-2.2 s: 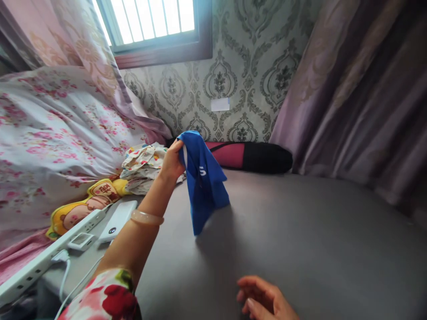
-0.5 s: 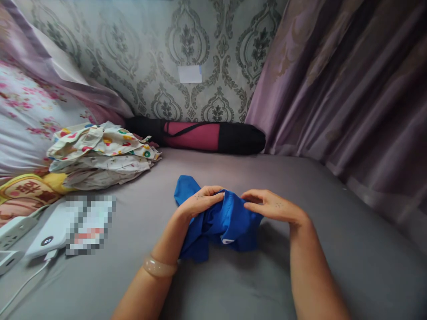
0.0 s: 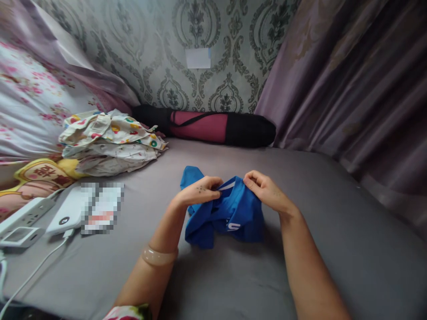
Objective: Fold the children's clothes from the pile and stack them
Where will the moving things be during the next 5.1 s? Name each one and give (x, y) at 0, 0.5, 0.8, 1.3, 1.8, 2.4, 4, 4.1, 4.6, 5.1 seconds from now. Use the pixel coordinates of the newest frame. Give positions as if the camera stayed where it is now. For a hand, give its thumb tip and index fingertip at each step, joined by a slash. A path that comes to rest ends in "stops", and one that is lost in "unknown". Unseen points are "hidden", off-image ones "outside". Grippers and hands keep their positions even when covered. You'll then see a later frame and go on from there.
blue Pepsi T-shirt: (222, 214) (233, 204) (234, 203) (240, 199) (234, 202) (227, 208) (232, 208) (242, 184) (240, 174) (243, 176)
left hand: (223, 195)/(223, 196) (219, 191)/(218, 187) (222, 197)/(222, 188) (208, 186)/(215, 182) (216, 177)/(215, 171) (202, 174)/(200, 173) unknown
right hand: (243, 180)/(244, 185) (268, 168)/(269, 173) (271, 167)/(271, 172) (283, 166)/(283, 170) (271, 172)/(265, 173) (263, 198)/(260, 191) (305, 122)/(295, 122) (308, 121)/(294, 122) (305, 115)/(290, 116) (302, 99)/(294, 109)

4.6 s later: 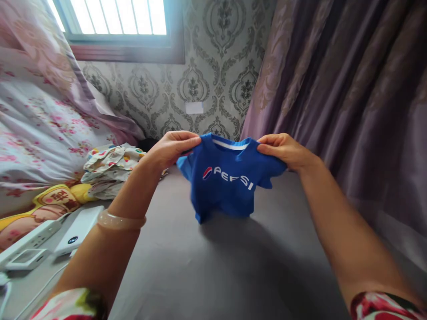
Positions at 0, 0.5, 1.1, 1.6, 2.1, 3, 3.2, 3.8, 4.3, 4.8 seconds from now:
blue Pepsi T-shirt: (225, 180) (229, 184) (226, 178) (222, 235) (225, 252) (219, 234) stops
left hand: (202, 138)/(200, 141) (200, 136)/(200, 140) (185, 138)/(185, 129) (182, 145)/(182, 140) (201, 189)/(202, 189) (204, 180)/(204, 182) (205, 182)/(204, 183) (203, 181)/(196, 186) (186, 187)/(180, 191) (182, 186)/(177, 191)
right hand: (253, 145)/(250, 145) (255, 136)/(255, 141) (286, 141)/(281, 132) (274, 147)/(269, 145) (241, 192)/(239, 191) (235, 184)/(236, 187) (235, 185)/(235, 186) (236, 180)/(238, 188) (251, 193)/(251, 193) (250, 189)/(252, 191)

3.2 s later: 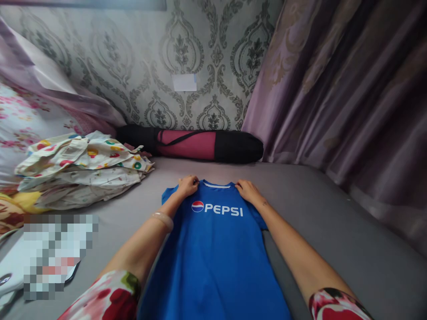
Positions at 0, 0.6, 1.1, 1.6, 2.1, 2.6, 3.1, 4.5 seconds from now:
left hand: (198, 182)/(198, 182) (196, 182)/(188, 186) (173, 191)/(167, 195) (169, 189)/(163, 195) (165, 195)/(163, 199) (165, 195)/(163, 198) (165, 194)/(164, 198) (161, 195)/(158, 194)
right hand: (236, 185)/(235, 186) (237, 179)/(239, 188) (256, 196)/(256, 197) (254, 191)/(257, 194) (253, 195)/(259, 193) (261, 199)/(255, 196) (263, 198)/(268, 196) (274, 202)/(273, 201)

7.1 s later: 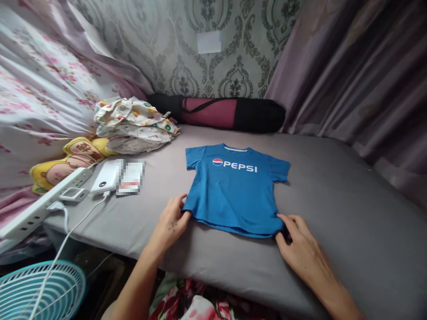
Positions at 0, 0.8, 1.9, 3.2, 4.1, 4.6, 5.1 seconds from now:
left hand: (189, 211)/(190, 195) (188, 203)/(188, 198) (198, 195)/(197, 196) (193, 198)/(198, 192) (192, 152)/(193, 151) (185, 147)/(186, 149) unknown
right hand: (282, 230)/(276, 215) (286, 233)/(276, 223) (274, 218)/(268, 220) (275, 257)/(263, 232) (195, 171)/(202, 161) (187, 182)/(195, 169) (177, 191)/(181, 193)

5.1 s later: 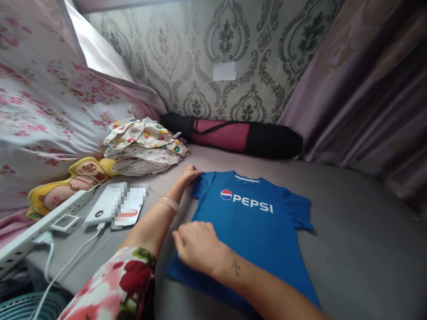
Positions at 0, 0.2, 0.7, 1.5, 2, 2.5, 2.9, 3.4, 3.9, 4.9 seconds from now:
blue Pepsi T-shirt: (242, 234) (242, 234) (242, 237) (244, 239) (244, 239) (244, 239) (244, 239) (244, 239) (245, 243) (240, 231)
right hand: (179, 236)/(183, 237) (198, 205)/(204, 190) (204, 202)/(208, 193) (260, 183)/(265, 177) (251, 224)/(250, 205) (267, 301)/(256, 260) outside/(258, 315) (316, 307)/(300, 274) (306, 267)/(316, 290) (307, 303)/(318, 315)

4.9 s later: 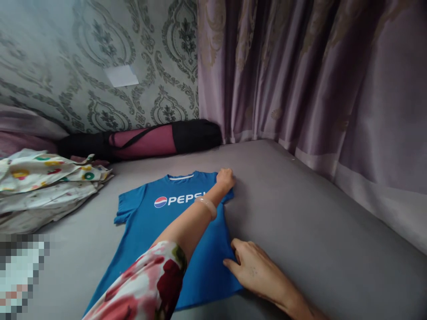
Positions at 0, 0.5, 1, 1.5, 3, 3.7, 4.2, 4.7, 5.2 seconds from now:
blue Pepsi T-shirt: (175, 229) (179, 238) (174, 239) (176, 239) (170, 239) (167, 239) (169, 238) stops
left hand: (230, 179)/(231, 177) (215, 166)/(214, 165) (195, 176)/(192, 176) (193, 184)/(190, 170) (196, 199)/(190, 189) (178, 198)/(179, 200) (180, 189)/(187, 185) (189, 195)/(192, 186) (189, 194)/(192, 187)
right hand: (227, 259)/(234, 263) (231, 260)/(232, 262) (225, 293)/(208, 280) (214, 261)/(211, 272) (198, 183)/(203, 173) (182, 189)/(184, 179) (191, 179)/(192, 172) (195, 191)/(197, 179) (196, 238)/(200, 214)

